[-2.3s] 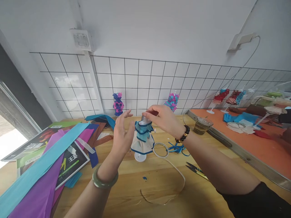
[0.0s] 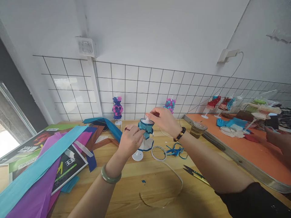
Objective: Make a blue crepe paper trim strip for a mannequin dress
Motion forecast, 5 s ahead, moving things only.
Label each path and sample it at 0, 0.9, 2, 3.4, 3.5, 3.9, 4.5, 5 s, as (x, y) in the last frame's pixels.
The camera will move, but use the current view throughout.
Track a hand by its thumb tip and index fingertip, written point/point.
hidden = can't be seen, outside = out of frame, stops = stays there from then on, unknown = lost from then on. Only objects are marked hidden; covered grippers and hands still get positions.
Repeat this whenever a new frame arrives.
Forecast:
left hand: (141, 133)/(145, 133) (140, 127)/(136, 117) (128, 119)/(127, 112) (142, 130)/(146, 129) (141, 131)/(145, 131) (140, 131)/(144, 131) (141, 132)/(144, 128) (140, 132)/(144, 125)
right hand: (148, 114)/(151, 119) (146, 114)/(149, 119) (147, 114)/(148, 118) (155, 112)/(150, 113) stops

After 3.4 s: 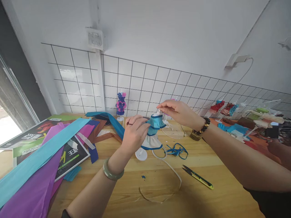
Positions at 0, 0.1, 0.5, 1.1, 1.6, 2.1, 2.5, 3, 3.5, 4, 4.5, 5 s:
small mannequin in blue and white dress: (152, 133) (152, 133) (152, 134) (153, 134) (152, 132) (151, 134) (150, 136) (153, 136) (155, 136) (156, 132) (153, 119) (156, 116)
left hand: (147, 127)/(152, 126) (147, 128)/(151, 128) (145, 128)/(149, 128) (146, 128)/(150, 125) (145, 128)/(150, 122) (151, 130)/(157, 128) (151, 131)/(156, 133) (152, 132)/(155, 133) (152, 130)/(155, 131) (144, 127)/(150, 127) (132, 119)/(134, 119) (131, 119)/(133, 119)
right hand: (162, 109)/(157, 110) (162, 109)/(157, 111) (163, 109)/(158, 110) (163, 109)/(158, 110) (163, 109)/(158, 110) (158, 110)/(155, 112) (157, 110)/(155, 114) (161, 111)/(158, 114) (164, 110)/(160, 113) (165, 107)/(161, 109) (162, 102)/(158, 102) (163, 101)/(160, 101)

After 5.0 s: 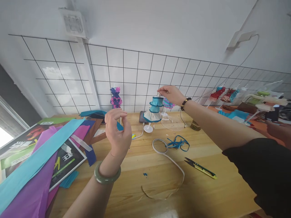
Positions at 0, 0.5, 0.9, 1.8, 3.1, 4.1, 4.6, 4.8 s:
small mannequin in blue and white dress: (154, 110) (165, 111) stops
left hand: (125, 118)/(127, 117) (131, 120)/(135, 120) (133, 122)/(138, 122) (136, 122)/(140, 122) (155, 138)/(157, 136) (151, 141)/(151, 138) (132, 155)/(133, 146) (112, 165)/(113, 156)
right hand: (161, 92)/(158, 93) (172, 94)/(169, 94) (171, 94)/(167, 94) (173, 94)/(170, 91) (173, 121)/(172, 120) (173, 138)/(166, 141) (168, 147)/(163, 147) (167, 149)/(162, 149)

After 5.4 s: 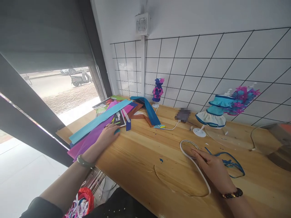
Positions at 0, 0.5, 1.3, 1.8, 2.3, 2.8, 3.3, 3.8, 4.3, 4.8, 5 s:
wide purple crepe paper strip: (91, 137) (98, 135) (102, 135) (124, 134) (148, 130) (141, 129) (145, 129) (142, 130) stops
yellow and black thread snips: outside outside outside outside outside outside outside outside outside (231, 206) (213, 215)
piece of white tape: hidden hidden hidden hidden hidden hidden hidden (196, 193) (170, 175) (178, 177) (175, 175)
left hand: (120, 132)/(122, 127) (100, 131)/(96, 126) (99, 131)/(90, 123) (123, 138)/(119, 126) (168, 139)/(170, 133) (166, 129)/(168, 124) (197, 168)/(190, 150) (197, 195)/(191, 198) (175, 178)/(167, 176) (181, 179)/(174, 181) (183, 178)/(175, 178)
right hand: (195, 155)/(190, 151) (193, 154)/(189, 151) (193, 153)/(187, 150) (193, 153)/(187, 150) (207, 145)/(191, 146) (195, 156)/(196, 154) (196, 154)/(196, 157) (205, 150)/(201, 153) (238, 176)/(232, 174) (230, 208)/(221, 203) (207, 200)/(194, 202)

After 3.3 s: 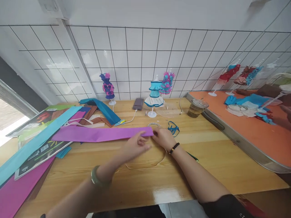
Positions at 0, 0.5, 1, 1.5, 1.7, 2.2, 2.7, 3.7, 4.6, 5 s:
yellow and black thread snips: (193, 157) (193, 157) (193, 157) (171, 162) (159, 179) (153, 170) (163, 161) (166, 161) stops
bunch of thin blue crepe paper strips: (173, 128) (173, 128) (173, 128) (173, 128) (173, 128) (173, 128) (173, 128) (186, 128) (130, 170) (127, 168)
piece of white tape: hidden (153, 167) (133, 165) (139, 163) (136, 164) (134, 166) (127, 160) (129, 163) (127, 148) (129, 160)
left hand: (151, 147)/(146, 134) (153, 169)/(151, 173) (136, 167)/(132, 168) (141, 164)/(138, 169) (141, 162)/(137, 166) (140, 164)/(136, 167) (132, 159)/(130, 159) (135, 159)/(135, 163) (127, 151)/(128, 157) (126, 158)/(123, 168)
right hand: (152, 134)/(153, 136) (156, 128)/(155, 131) (175, 136)/(173, 137) (174, 161)/(171, 161) (160, 167)/(154, 174) (153, 160)/(148, 165) (169, 153)/(166, 154) (191, 127)/(186, 126) (131, 169)/(131, 159) (128, 170)/(130, 177)

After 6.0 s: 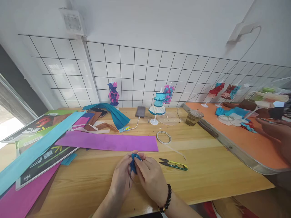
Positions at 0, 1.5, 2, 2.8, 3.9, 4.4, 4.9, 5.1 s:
bunch of thin blue crepe paper strips: (134, 163) (133, 177) (135, 182) (138, 174) (131, 164) (121, 169) (120, 182) (117, 179)
piece of white tape: hidden (133, 174) (134, 173) (136, 172) (131, 167) (124, 172) (118, 190) (120, 189)
left hand: (135, 156)/(137, 152) (133, 157)/(137, 151) (136, 163)/(142, 155) (134, 165)/(140, 152) (131, 162)/(134, 151) (122, 165)/(119, 156) (118, 185)/(118, 176) (117, 178)/(114, 171)
right hand: (137, 165)/(132, 159) (132, 185)/(133, 160) (132, 172)/(135, 185) (133, 179)/(133, 183) (136, 166)/(128, 157) (132, 171)/(126, 161) (130, 178)/(124, 182) (125, 187)/(118, 190)

